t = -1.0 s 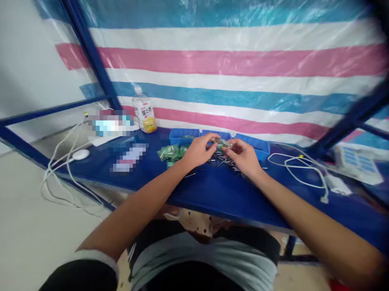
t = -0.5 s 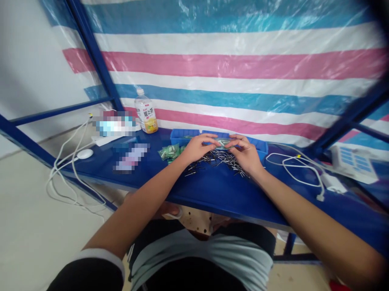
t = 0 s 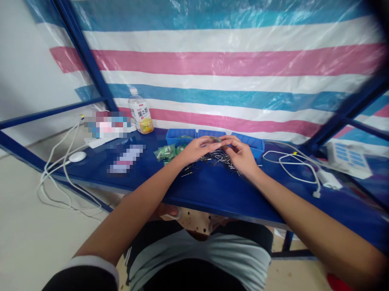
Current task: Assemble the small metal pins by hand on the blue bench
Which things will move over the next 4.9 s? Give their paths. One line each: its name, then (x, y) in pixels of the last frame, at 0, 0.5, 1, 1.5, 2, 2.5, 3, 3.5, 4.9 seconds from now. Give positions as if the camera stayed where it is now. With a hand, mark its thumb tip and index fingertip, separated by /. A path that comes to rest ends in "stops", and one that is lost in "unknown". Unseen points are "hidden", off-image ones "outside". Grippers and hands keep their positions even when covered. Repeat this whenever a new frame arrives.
small green plastic bag of pins: (215, 141) (194, 131) hidden hidden hidden hidden hidden hidden hidden
left hand: (219, 146)/(221, 145) (196, 132)/(202, 129) (192, 138)/(192, 139) (212, 143)/(215, 143) (212, 146)/(216, 142) (214, 150)/(221, 144) (215, 144)/(217, 141) (216, 152)/(213, 149) (218, 151)/(218, 147)
right hand: (224, 147)/(219, 147) (223, 148)/(219, 147) (209, 166)/(200, 161) (215, 159)/(207, 160) (220, 152)/(215, 151) (222, 146)/(219, 145) (221, 149)/(217, 148) (216, 149)/(216, 147) (217, 150)/(214, 149)

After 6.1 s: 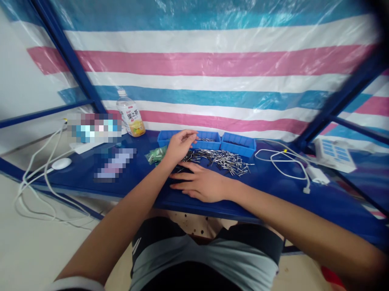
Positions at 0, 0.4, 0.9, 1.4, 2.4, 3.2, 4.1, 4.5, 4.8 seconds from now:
left hand: (195, 135)/(197, 133) (185, 136)/(189, 135) (190, 142)/(193, 142) (194, 143)/(197, 144) (199, 148)/(202, 148) (201, 151)/(206, 148) (208, 150)/(209, 149) stops
right hand: (188, 192)/(172, 187) (179, 177)/(167, 174) (204, 166)/(197, 166) (209, 157)/(205, 157) (212, 152)/(208, 152) (211, 151)/(208, 150) (209, 151)/(212, 145) (207, 154)/(206, 153) (208, 153)/(206, 156)

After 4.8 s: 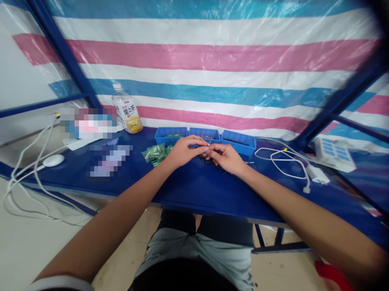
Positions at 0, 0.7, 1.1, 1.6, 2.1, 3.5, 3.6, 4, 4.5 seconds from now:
left hand: (207, 150)/(208, 146) (206, 148)/(207, 143) (198, 139)/(199, 134) (199, 140)/(199, 135) (204, 146)/(205, 140) (204, 145)/(201, 142) (205, 148)/(198, 143) (205, 149)/(199, 141) (206, 150)/(205, 136)
right hand: (206, 151)/(204, 154) (207, 149)/(205, 151) (206, 142)/(208, 148) (207, 159)/(206, 156) (210, 148)/(209, 147) (210, 148)/(208, 138) (209, 147)/(208, 139) (208, 149)/(206, 148) (205, 154)/(204, 154)

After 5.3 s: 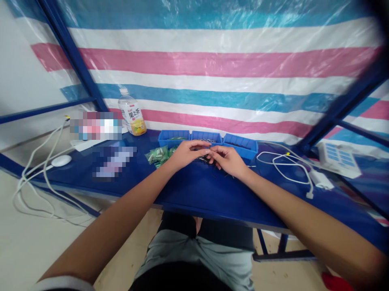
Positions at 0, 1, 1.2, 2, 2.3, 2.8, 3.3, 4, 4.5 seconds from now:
left hand: (209, 152)/(211, 146) (205, 147)/(205, 138) (205, 147)/(205, 138) (210, 154)/(214, 144) (208, 151)/(209, 146) (205, 150)/(205, 148) (203, 147)/(204, 145) (209, 154)/(210, 150) (208, 151)/(211, 149)
right hand: (209, 153)/(207, 156) (207, 163)/(202, 161) (208, 162)/(203, 161) (213, 150)/(210, 148) (211, 153)/(208, 151) (211, 153)/(210, 153) (211, 162)/(207, 161) (213, 150)/(210, 149) (209, 156)/(207, 153)

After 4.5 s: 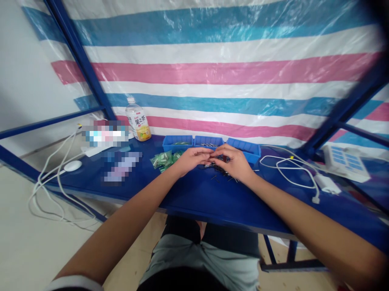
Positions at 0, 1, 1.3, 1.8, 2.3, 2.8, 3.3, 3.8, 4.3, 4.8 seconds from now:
left hand: (212, 156)/(214, 153) (210, 156)/(205, 148) (210, 153)/(208, 145) (212, 155)/(213, 152) (213, 158)/(213, 154) (211, 155)/(212, 153) (206, 150)/(207, 149) (207, 151)/(208, 150) stops
right hand: (212, 160)/(211, 157) (213, 156)/(212, 155) (213, 156)/(212, 158) (214, 155)/(211, 159) (212, 158)/(210, 161) (212, 159)/(212, 163) (231, 139)/(227, 149) (221, 160)/(219, 159) stops

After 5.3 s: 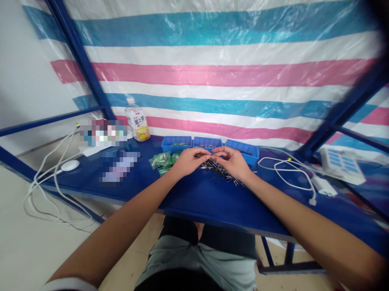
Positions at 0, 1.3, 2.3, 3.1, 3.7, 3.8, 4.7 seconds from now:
left hand: (210, 157)/(211, 156) (207, 151)/(206, 147) (209, 156)/(204, 148) (213, 159)/(211, 157) (211, 156)/(210, 154) (212, 158)/(211, 156) (204, 151)/(205, 148)
right hand: (212, 157)/(213, 153) (211, 164)/(204, 160) (210, 160)/(210, 159) (211, 159)/(210, 158) (210, 159)/(209, 159) (210, 159)/(209, 158) (210, 169)/(204, 166)

